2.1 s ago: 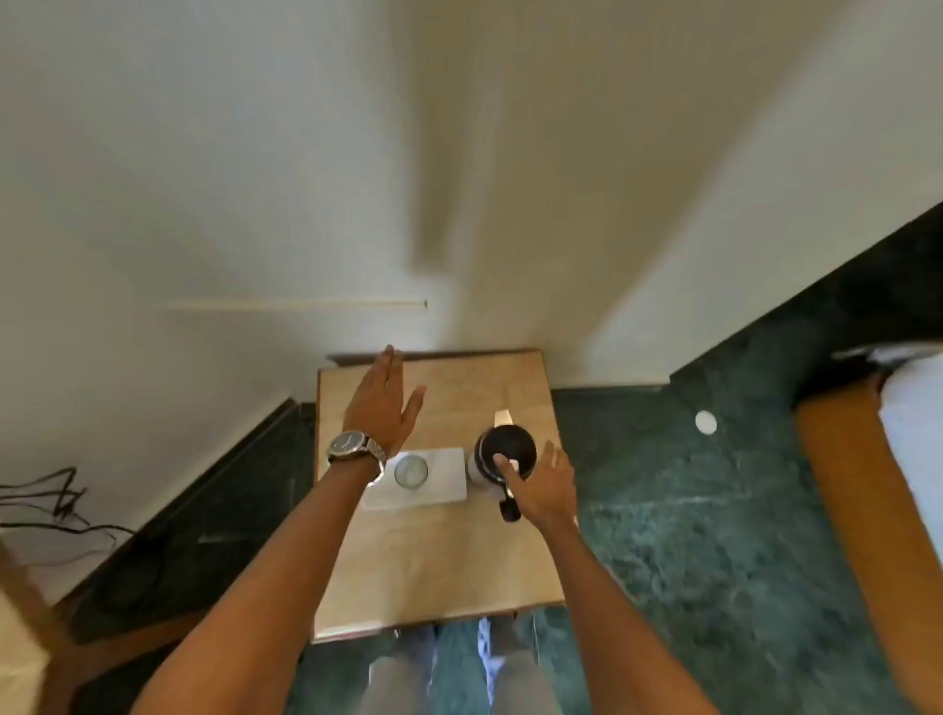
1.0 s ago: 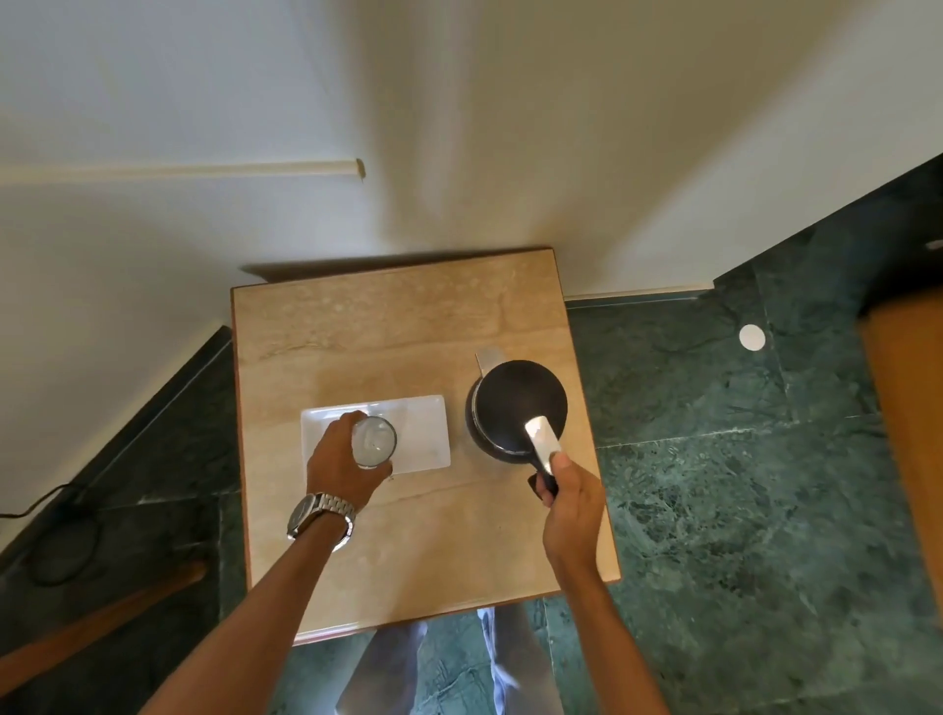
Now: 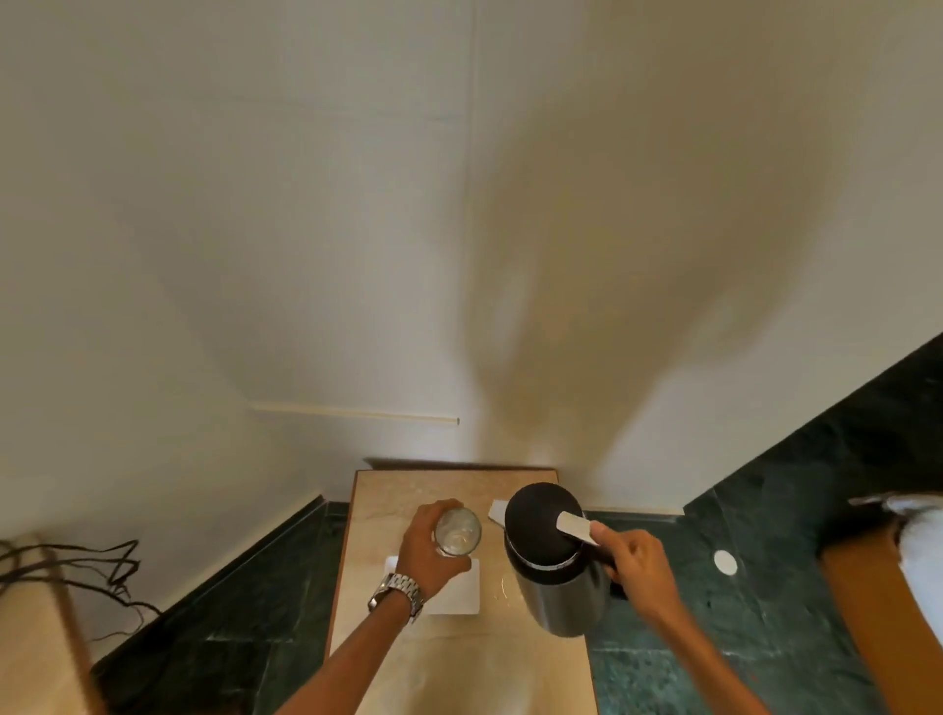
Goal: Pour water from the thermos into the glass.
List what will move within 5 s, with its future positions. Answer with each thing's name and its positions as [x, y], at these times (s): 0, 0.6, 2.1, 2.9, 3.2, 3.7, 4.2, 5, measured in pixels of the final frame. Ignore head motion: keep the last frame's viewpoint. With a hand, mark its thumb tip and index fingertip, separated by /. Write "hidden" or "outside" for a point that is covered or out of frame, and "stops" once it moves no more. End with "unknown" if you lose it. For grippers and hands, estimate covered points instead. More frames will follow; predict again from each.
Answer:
clear drinking glass: [457, 532] [424, 551] [407, 550] stops
steel thermos with black lid: [554, 557] [519, 549] [505, 522] [497, 510] [494, 507] stops
left hand: [471, 566]/[459, 506] [453, 575]/[438, 517] [439, 571]/[419, 515] stops
right hand: [593, 526]/[617, 578] [497, 491]/[546, 515] [423, 480]/[486, 483] [417, 469]/[475, 474] [414, 467]/[472, 472] stops

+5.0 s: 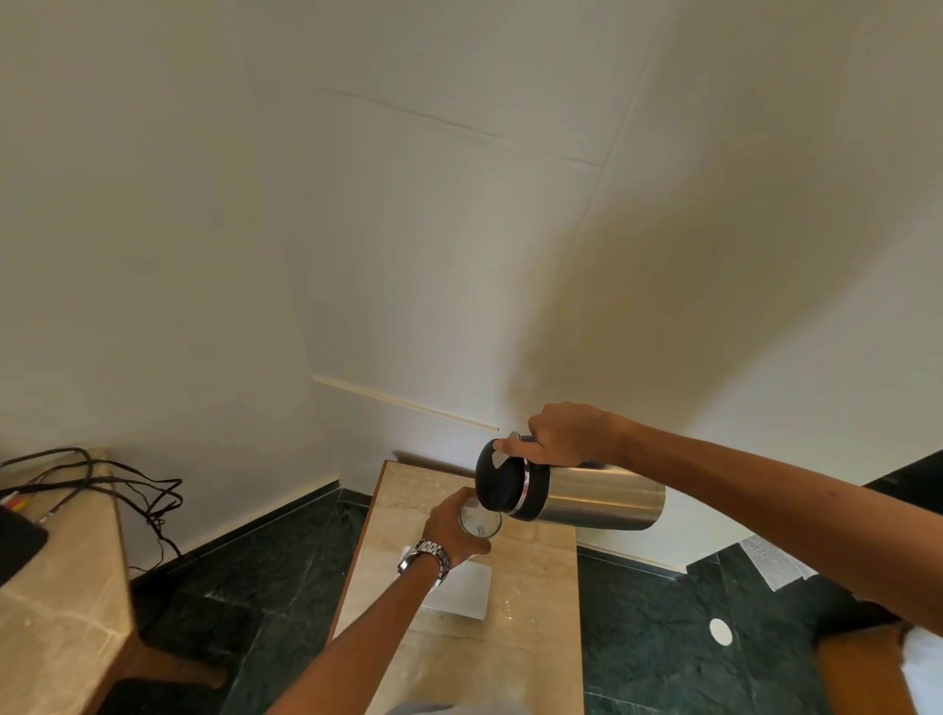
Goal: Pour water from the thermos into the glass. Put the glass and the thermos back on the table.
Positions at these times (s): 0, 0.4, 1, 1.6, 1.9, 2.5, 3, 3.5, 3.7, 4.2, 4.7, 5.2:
clear drinking glass: [479, 516] [478, 516] [480, 514] [478, 516] [479, 517] [482, 517] [483, 519] [484, 518] [483, 517] [478, 507] [471, 535] [456, 558]
steel thermos with black lid: [570, 491] [572, 490] [572, 489] [571, 491] [574, 493] [575, 496] [576, 494] [576, 491] [574, 493] [569, 509] [556, 549] [548, 552]
left hand: [494, 547]/[481, 496] [494, 544]/[482, 494] [497, 541]/[483, 494] [496, 543]/[481, 495] [497, 544]/[482, 495] [498, 545]/[483, 495] [500, 547]/[485, 497] [501, 546]/[486, 495] [500, 543]/[484, 495] [499, 535]/[480, 488] [489, 561]/[469, 518] [468, 581]/[455, 546]
right hand: [501, 443]/[550, 456] [502, 443]/[553, 457] [500, 444]/[550, 457] [499, 444]/[549, 457] [501, 443]/[554, 457] [502, 445]/[555, 459] [502, 444]/[556, 458] [500, 442]/[555, 455] [503, 442]/[555, 457] [544, 443]/[581, 481] [606, 552]/[581, 570] [583, 574]/[561, 590]

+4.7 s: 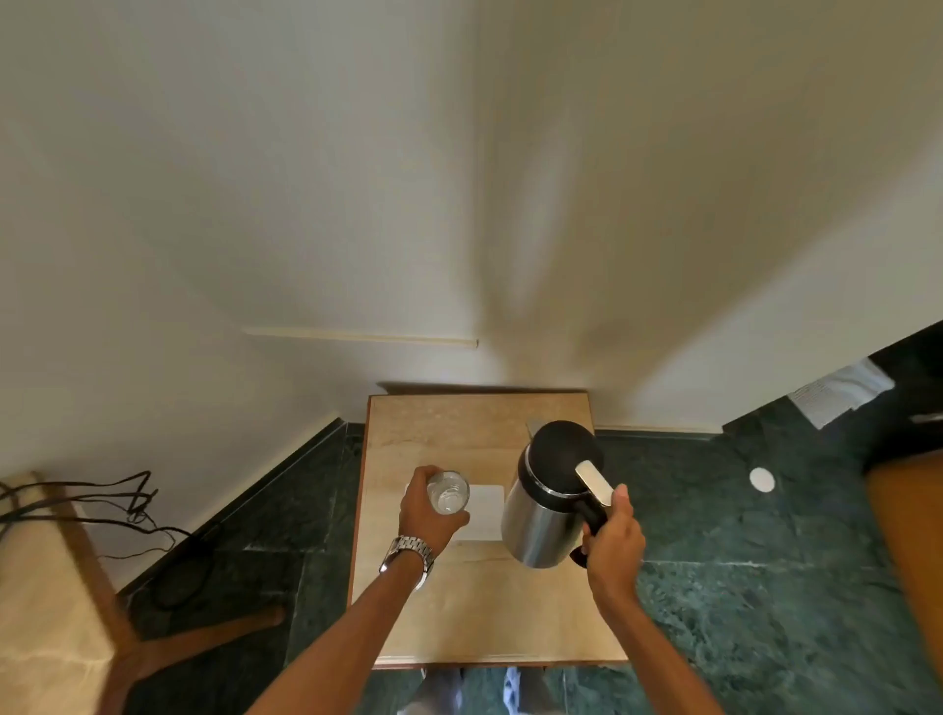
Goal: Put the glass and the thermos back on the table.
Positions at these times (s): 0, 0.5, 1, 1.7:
left hand: [474, 518]/[443, 472] [471, 519]/[450, 486] [466, 521]/[445, 487] [472, 529]/[443, 493]
right hand: [613, 489]/[585, 513] [595, 497]/[574, 516] [583, 507]/[561, 503] [582, 540]/[548, 545]

